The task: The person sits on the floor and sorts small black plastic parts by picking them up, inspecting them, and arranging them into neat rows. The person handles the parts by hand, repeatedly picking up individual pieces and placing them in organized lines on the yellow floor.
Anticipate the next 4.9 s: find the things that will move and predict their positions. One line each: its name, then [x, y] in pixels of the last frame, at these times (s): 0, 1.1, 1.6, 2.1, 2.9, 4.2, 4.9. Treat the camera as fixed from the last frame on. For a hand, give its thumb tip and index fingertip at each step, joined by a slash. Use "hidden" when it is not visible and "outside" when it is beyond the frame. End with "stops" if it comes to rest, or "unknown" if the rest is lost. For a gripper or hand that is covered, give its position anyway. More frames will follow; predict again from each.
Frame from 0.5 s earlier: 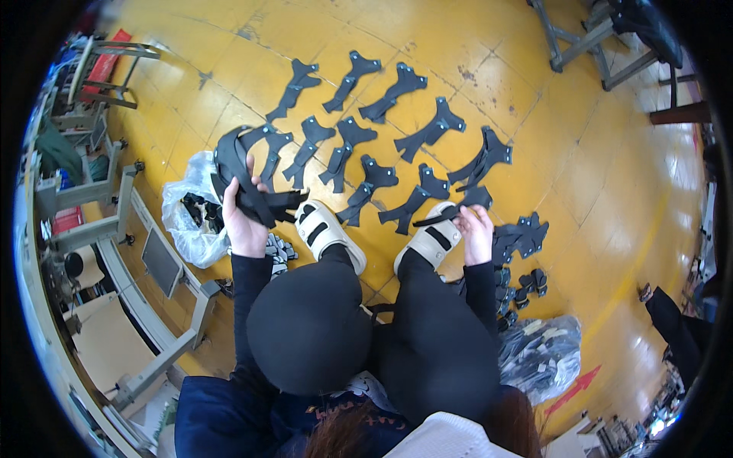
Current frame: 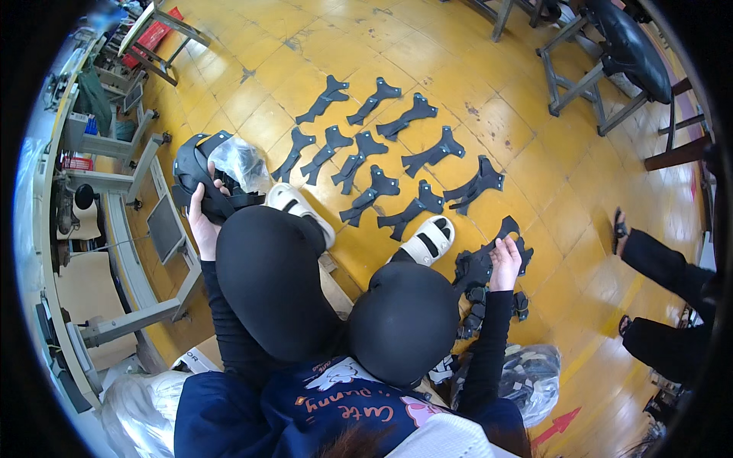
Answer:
bundle of black Y-shaped parts: [204, 177] [280, 152] [307, 148] [309, 152] [308, 152] [298, 151] [291, 149]
black Y-shaped flat part: [504, 232] [376, 99] stops
black Y-shaped flat part: hidden hidden [322, 144] [335, 148] [345, 155] [369, 144] [474, 143]
left hand: [203, 184]/[212, 164] [280, 155]/[289, 154] [316, 164]/[315, 151] [320, 173]/[320, 156] [319, 174]/[318, 159] [303, 171]/[306, 154] [296, 168]/[298, 152]
right hand: [499, 240]/[503, 235] [377, 106]/[384, 94] [363, 139]/[359, 137] [351, 142]/[352, 122] [364, 151]/[367, 146] [398, 145]/[399, 140] [488, 153]/[491, 149]

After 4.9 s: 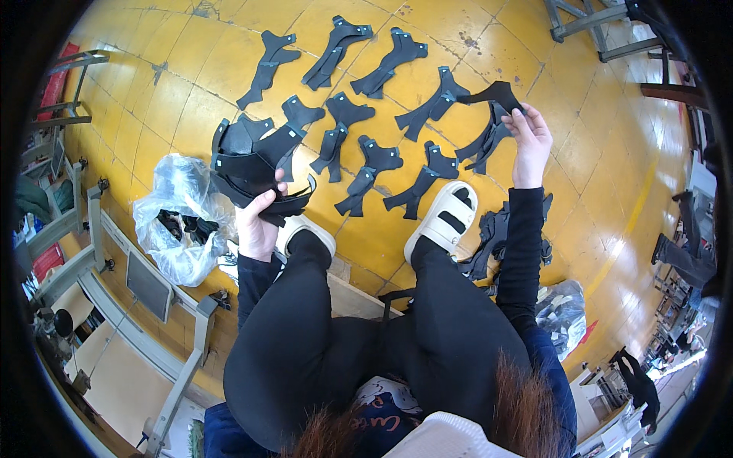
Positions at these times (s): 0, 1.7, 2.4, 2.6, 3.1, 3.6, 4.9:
bundle of black Y-shaped parts: [250, 168] [271, 169] [219, 183] [214, 195] [245, 175] [249, 172] [265, 166]
black Y-shaped flat part: [495, 95] [337, 127] stops
black Y-shaped flat part: [273, 149] [321, 156] [392, 129] [416, 120] [473, 113] [485, 121] [373, 137]
left hand: [268, 194]/[259, 166] [303, 190]/[291, 169] [243, 183]/[235, 172] [224, 189]/[220, 177] [255, 180]/[252, 165] [255, 180]/[257, 166] [300, 186]/[296, 171]
right hand: [517, 111]/[518, 104] [339, 157]/[340, 150] [405, 136]/[405, 132] [435, 128]/[436, 125] [483, 120]/[484, 116] [498, 125]/[498, 120] [400, 136]/[395, 129]

